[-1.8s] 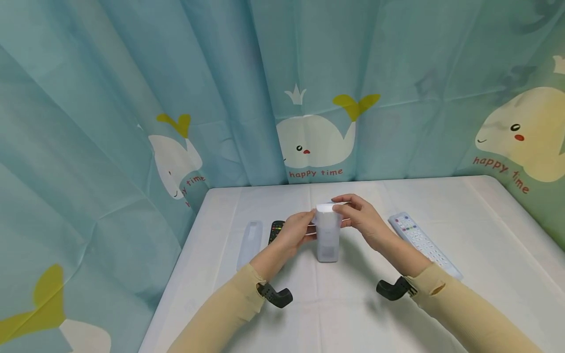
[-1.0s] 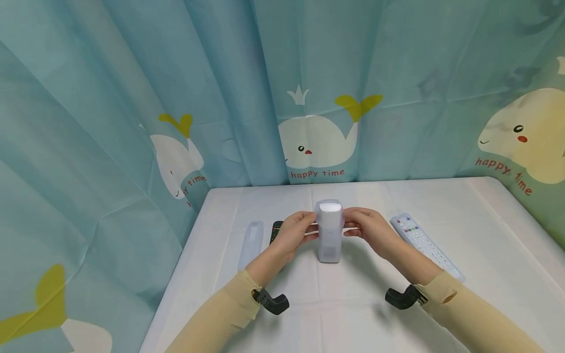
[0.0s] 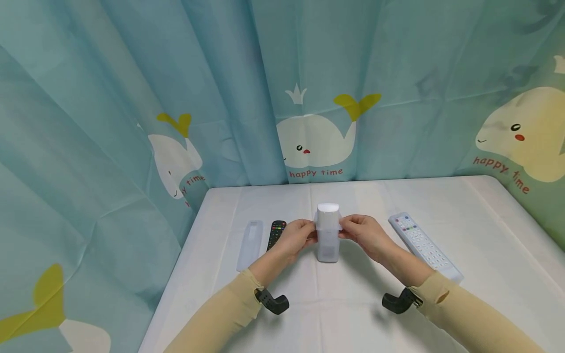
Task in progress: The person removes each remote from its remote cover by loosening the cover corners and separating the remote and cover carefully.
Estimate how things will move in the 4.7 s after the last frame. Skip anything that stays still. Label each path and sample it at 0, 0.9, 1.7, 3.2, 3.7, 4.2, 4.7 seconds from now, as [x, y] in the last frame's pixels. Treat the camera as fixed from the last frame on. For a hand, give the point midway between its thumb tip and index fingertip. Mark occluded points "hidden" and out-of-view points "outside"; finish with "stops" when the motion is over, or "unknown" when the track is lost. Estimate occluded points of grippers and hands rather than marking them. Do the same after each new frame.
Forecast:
left hand: [317, 227] [319, 231] [319, 229] [316, 241] [317, 236] [320, 234] [322, 233]
right hand: [338, 224] [341, 235] [341, 227] [345, 243] [344, 239] [344, 227] [333, 205]

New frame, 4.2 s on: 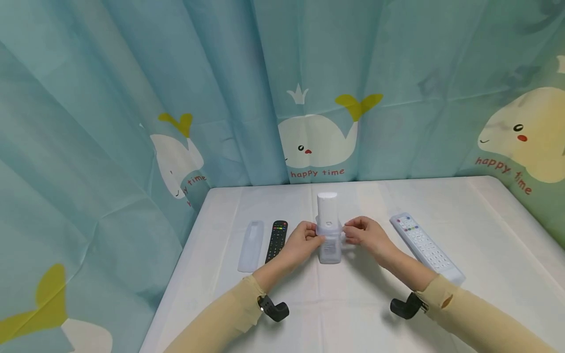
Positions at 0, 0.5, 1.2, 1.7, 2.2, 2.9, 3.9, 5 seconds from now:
translucent silicone remote cover: [329, 242] [331, 243] [328, 245] [326, 247] [333, 248] [329, 252] [329, 258] [328, 251]
left hand: [321, 234] [323, 233] [321, 228] [317, 225] [320, 233] [334, 232] [340, 239] [323, 234]
right hand: [345, 227] [334, 205] [340, 196] [340, 199] [344, 197] [339, 202] [337, 206] [342, 199]

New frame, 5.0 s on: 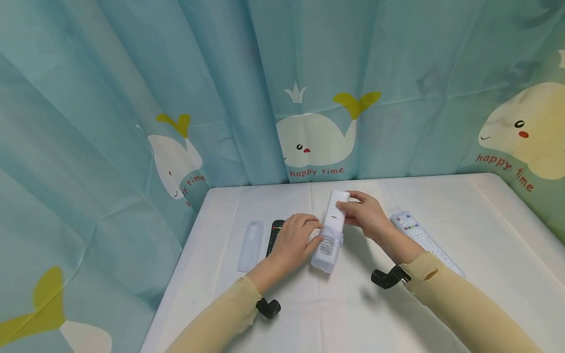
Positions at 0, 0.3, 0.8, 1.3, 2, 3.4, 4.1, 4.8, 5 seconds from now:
white remote control: [331, 230] [332, 230] [331, 231] [335, 230] [333, 230] [336, 230] [338, 221] stops
left hand: [322, 233] [318, 236] [314, 233] [316, 237] [323, 235] [332, 237] [327, 246] stops

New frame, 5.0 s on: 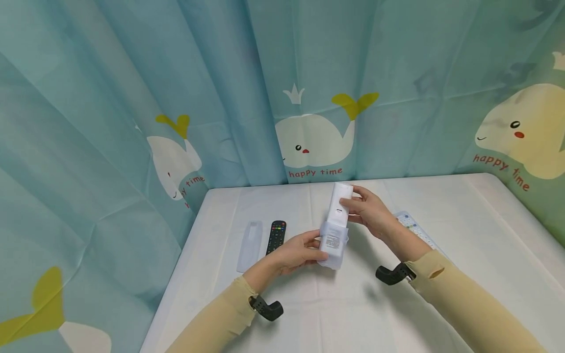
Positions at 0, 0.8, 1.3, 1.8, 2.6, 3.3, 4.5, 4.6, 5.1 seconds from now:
translucent silicone remote cover: [333, 246] [333, 249] [332, 252] [332, 251] [332, 254] [332, 257] stops

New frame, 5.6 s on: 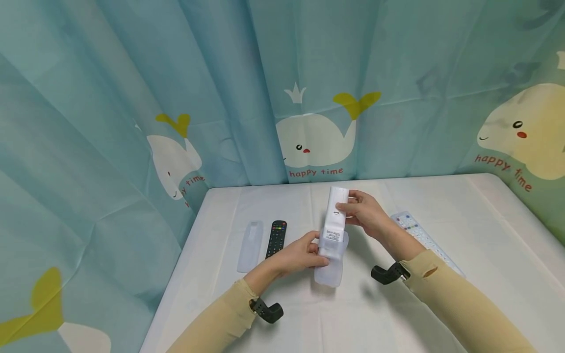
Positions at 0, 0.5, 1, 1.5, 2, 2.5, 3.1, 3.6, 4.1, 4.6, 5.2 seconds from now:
translucent silicone remote cover: [330, 260] [329, 263] [328, 265] [328, 268] [329, 268] [328, 268] [328, 269] [328, 270] [331, 266] [330, 267] [327, 275]

